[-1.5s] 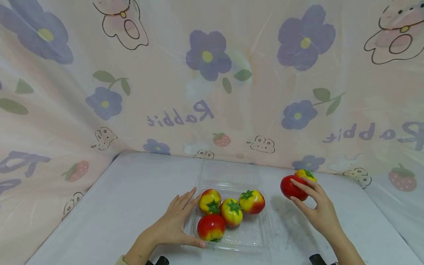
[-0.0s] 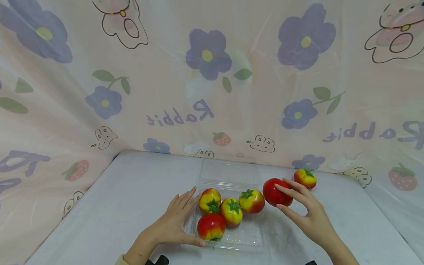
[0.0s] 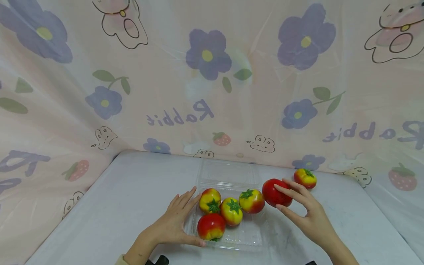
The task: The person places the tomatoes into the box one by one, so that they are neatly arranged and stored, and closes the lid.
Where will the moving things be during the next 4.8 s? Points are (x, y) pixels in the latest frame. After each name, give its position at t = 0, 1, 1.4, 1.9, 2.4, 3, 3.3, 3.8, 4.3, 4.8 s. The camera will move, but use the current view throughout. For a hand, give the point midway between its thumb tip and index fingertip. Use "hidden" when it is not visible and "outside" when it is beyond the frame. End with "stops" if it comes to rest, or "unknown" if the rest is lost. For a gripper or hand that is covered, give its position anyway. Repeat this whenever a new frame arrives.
red tomato: (277, 193) (260, 205) (254, 210) (248, 218) (242, 225) (238, 228) stops
right hand: (279, 198) (262, 210) (256, 216) (249, 223) (242, 230) (234, 235) (234, 233) (245, 224) (259, 213) (275, 204)

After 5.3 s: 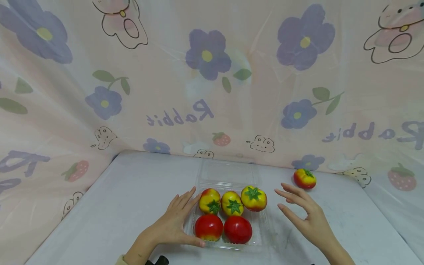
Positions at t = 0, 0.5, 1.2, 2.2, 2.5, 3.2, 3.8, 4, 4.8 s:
right hand: (281, 200) (287, 196) (298, 191) (308, 188) (309, 188) (311, 185) (311, 184) (311, 183) (306, 178)

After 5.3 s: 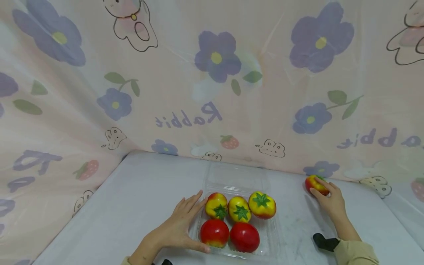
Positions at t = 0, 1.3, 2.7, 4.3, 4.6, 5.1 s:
yellow and red tomato: (317, 186) (317, 190) (318, 194) (302, 202) (298, 208) (290, 218)
right hand: (318, 184) (320, 190) (320, 197) (306, 207) (302, 213) (294, 223)

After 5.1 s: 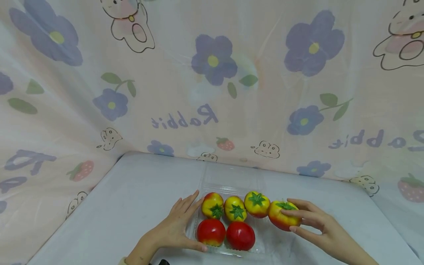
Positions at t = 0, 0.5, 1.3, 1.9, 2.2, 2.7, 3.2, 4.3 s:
yellow and red tomato: (285, 216) (277, 224) (265, 229) (265, 228) (263, 225) (265, 228) stops
right hand: (288, 220) (280, 229) (263, 246) (260, 246) (254, 246) (262, 235) (274, 204) (264, 187)

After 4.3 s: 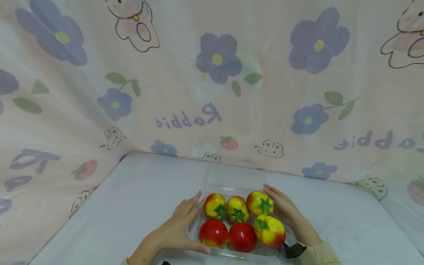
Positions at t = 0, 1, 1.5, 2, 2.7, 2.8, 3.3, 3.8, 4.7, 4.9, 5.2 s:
right hand: (268, 189) (268, 186) (269, 182) (270, 181) (270, 180) (270, 180) (272, 178) (274, 176) (284, 179) stops

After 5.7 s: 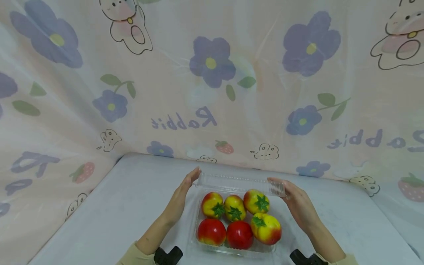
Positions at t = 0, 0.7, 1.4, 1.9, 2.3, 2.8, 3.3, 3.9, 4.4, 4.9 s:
red tomato: (239, 235) (239, 235) (239, 235) (239, 235) (239, 235) (234, 241) (232, 243) (232, 247) (232, 236) (232, 231)
yellow and red tomato: (266, 229) (266, 229) (266, 229) (266, 229) (266, 229) (262, 239) (260, 243) (260, 248) (259, 236) (259, 230)
clear plastic clamshell box: (237, 216) (237, 217) (238, 219) (238, 220) (238, 220) (234, 225) (232, 227) (232, 229) (232, 222) (232, 218)
left hand: (197, 175) (200, 182) (204, 193) (206, 202) (203, 204) (200, 212) (193, 215) (191, 225) (193, 220) (193, 216)
right hand: (279, 181) (279, 189) (276, 201) (278, 204) (280, 213) (282, 225) (281, 231) (281, 237) (278, 230) (276, 230)

